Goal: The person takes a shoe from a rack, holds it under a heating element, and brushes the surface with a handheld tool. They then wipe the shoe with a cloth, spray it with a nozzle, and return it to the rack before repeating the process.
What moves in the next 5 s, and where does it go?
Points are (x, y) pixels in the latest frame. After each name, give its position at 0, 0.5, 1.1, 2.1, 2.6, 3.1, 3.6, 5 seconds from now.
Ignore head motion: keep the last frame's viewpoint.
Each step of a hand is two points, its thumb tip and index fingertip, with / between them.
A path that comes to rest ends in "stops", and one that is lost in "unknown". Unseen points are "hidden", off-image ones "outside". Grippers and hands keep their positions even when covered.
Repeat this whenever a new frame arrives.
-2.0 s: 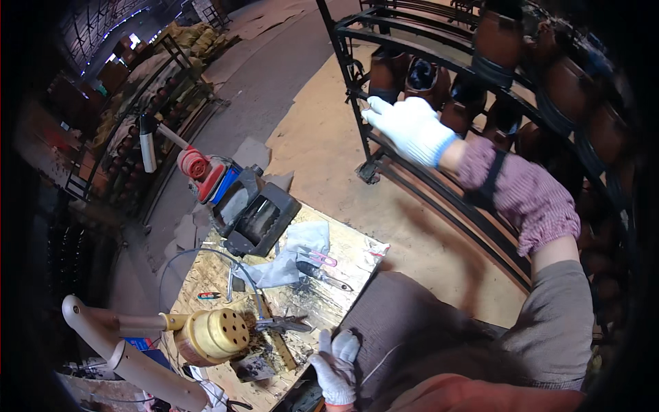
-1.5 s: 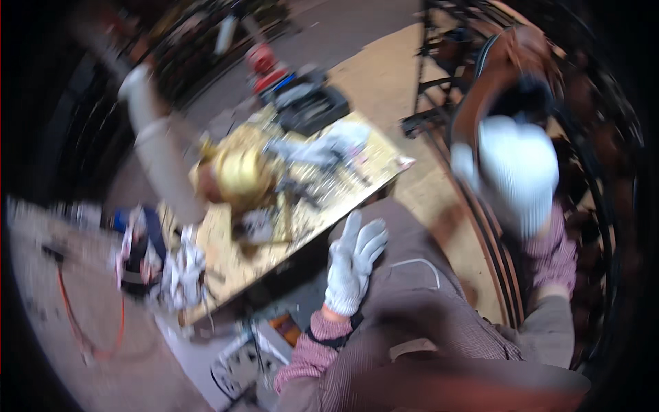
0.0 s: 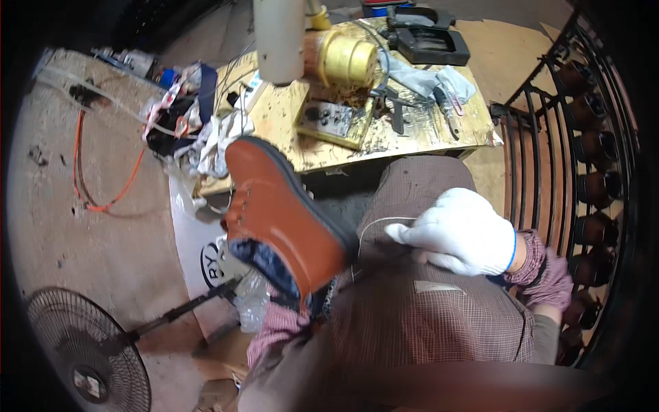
brown leather shoe: (286, 221) (317, 173) (288, 139) (260, 139) (266, 123) (345, 191) (351, 188) (322, 184)
dark-tipped handheld brush tool: (445, 110) (445, 110) (445, 110) (445, 110) (444, 109) (390, 184) (364, 202) (446, 112)
left hand: (301, 200)/(318, 188) (279, 190)/(296, 165) (259, 138)/(242, 142) (239, 138)/(224, 150) (222, 136)/(235, 128) (325, 192)/(308, 194) (331, 195)/(311, 193) (286, 188)/(322, 165)
right hand: (425, 254)/(411, 232) (377, 241)/(370, 169) (445, 219)/(448, 188) (403, 218)/(402, 214) (449, 135)/(451, 105) (428, 195)/(419, 168) (384, 214)/(380, 186) (465, 136)/(460, 110)

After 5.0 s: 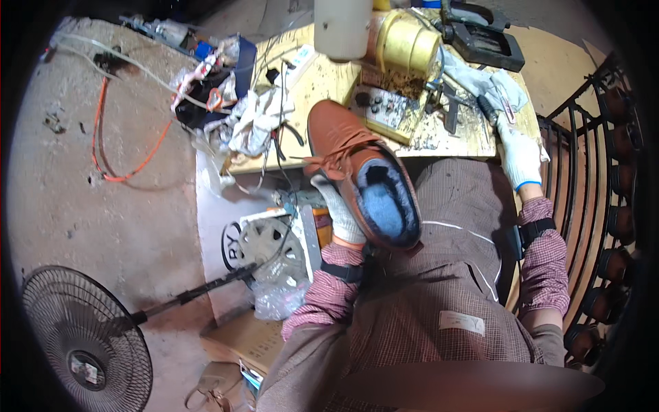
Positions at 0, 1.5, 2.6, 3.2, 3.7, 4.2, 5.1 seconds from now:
brown leather shoe: (360, 175) (373, 193) hidden hidden hidden hidden hidden
brown leather shoe: hidden hidden hidden (378, 180) (329, 131) (336, 160) (316, 110)
left hand: (319, 176)/(359, 154) (351, 176)/(395, 176) (457, 165)/(470, 158) (342, 185)/(371, 170) (297, 140)/(320, 124) (290, 171)/(310, 146) (283, 112)/(280, 117)
right hand: (507, 141)/(505, 113) (471, 270)/(469, 244) unknown

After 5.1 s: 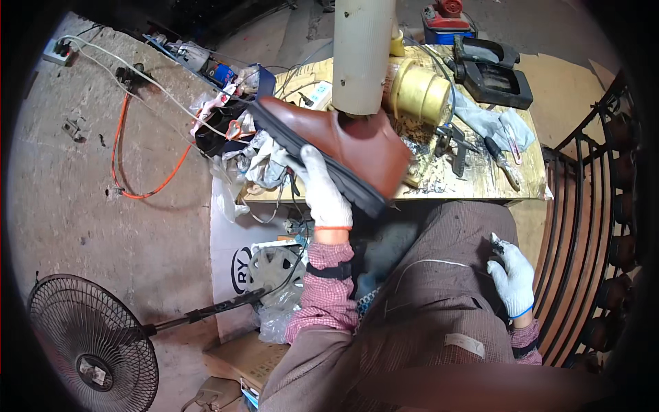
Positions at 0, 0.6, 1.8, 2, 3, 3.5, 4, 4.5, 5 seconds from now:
brown leather shoe: (335, 149) (324, 147) (330, 202) (337, 217) (363, 241) (339, 226) (334, 229) (361, 257) (367, 244)
dark-tipped handheld brush tool: (501, 162) (501, 162) (495, 187) (410, 252) (403, 237) (450, 210) (510, 116) (499, 69) (413, 249)
left hand: (303, 152)/(300, 153) (300, 143)/(280, 159) (328, 189)/(351, 167) (346, 231)/(370, 208) (330, 235)/(349, 217) (331, 231)/(346, 214) (354, 186)/(367, 175) (366, 182)/(381, 173) (339, 249)/(355, 238)
right hand: (489, 266)/(493, 241) (426, 208)/(409, 179) (498, 213)/(495, 206) (437, 266)/(439, 251) (422, 273)/(426, 248) (463, 241)/(465, 229) (519, 135)/(526, 123) (515, 82)/(518, 76) (431, 279)/(433, 242)

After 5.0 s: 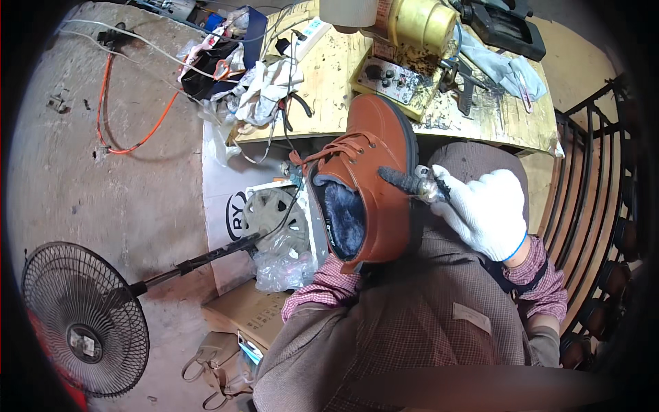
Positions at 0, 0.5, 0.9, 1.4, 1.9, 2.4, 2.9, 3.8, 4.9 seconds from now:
brown leather shoe: (366, 183) (369, 179) (372, 181) (352, 173) (378, 154) (488, 153) hidden hidden hidden
brown leather shoe: hidden hidden hidden hidden hidden hidden hidden (388, 148) (362, 94)
dark-tipped handheld brush tool: (414, 183) (409, 219) (414, 202) (502, 86) (500, 102) stops
left hand: (335, 188)/(353, 177) (342, 194)/(362, 184) (351, 195)/(372, 187) (356, 190)/(380, 184) (346, 155)/(383, 141) (454, 136)/(479, 130) (511, 181)/(523, 164) (357, 147)/(396, 135) (314, 97)/(336, 84)
right hand: (434, 219)/(437, 176) (438, 236)/(442, 197) (437, 233)/(442, 197) (510, 121)/(517, 117) (503, 176)/(516, 138) (486, 291)/(496, 275) unknown

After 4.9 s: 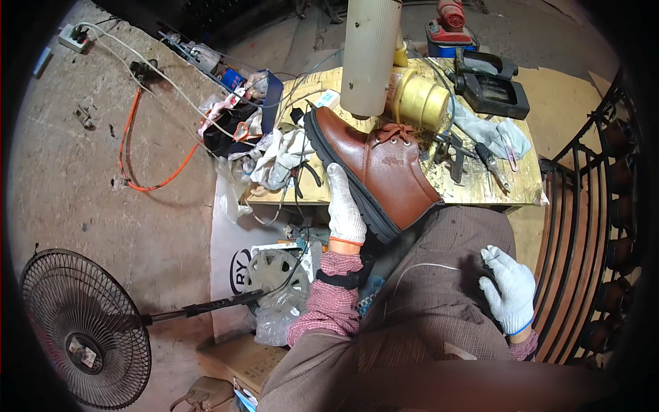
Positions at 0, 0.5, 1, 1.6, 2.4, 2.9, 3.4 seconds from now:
brown leather shoe: (373, 170) (331, 120) (335, 140) (353, 187) hidden hidden hidden
left hand: (329, 168)/(347, 156) (297, 122)/(275, 135) (283, 129)/(286, 130) (299, 204)/(325, 179) (476, 212)/(497, 210) (461, 226)/(482, 223) (359, 220)/(386, 214)
right hand: (484, 281)/(488, 254) (499, 274)/(502, 251) (480, 255)/(480, 228) (487, 287)/(503, 246) unknown

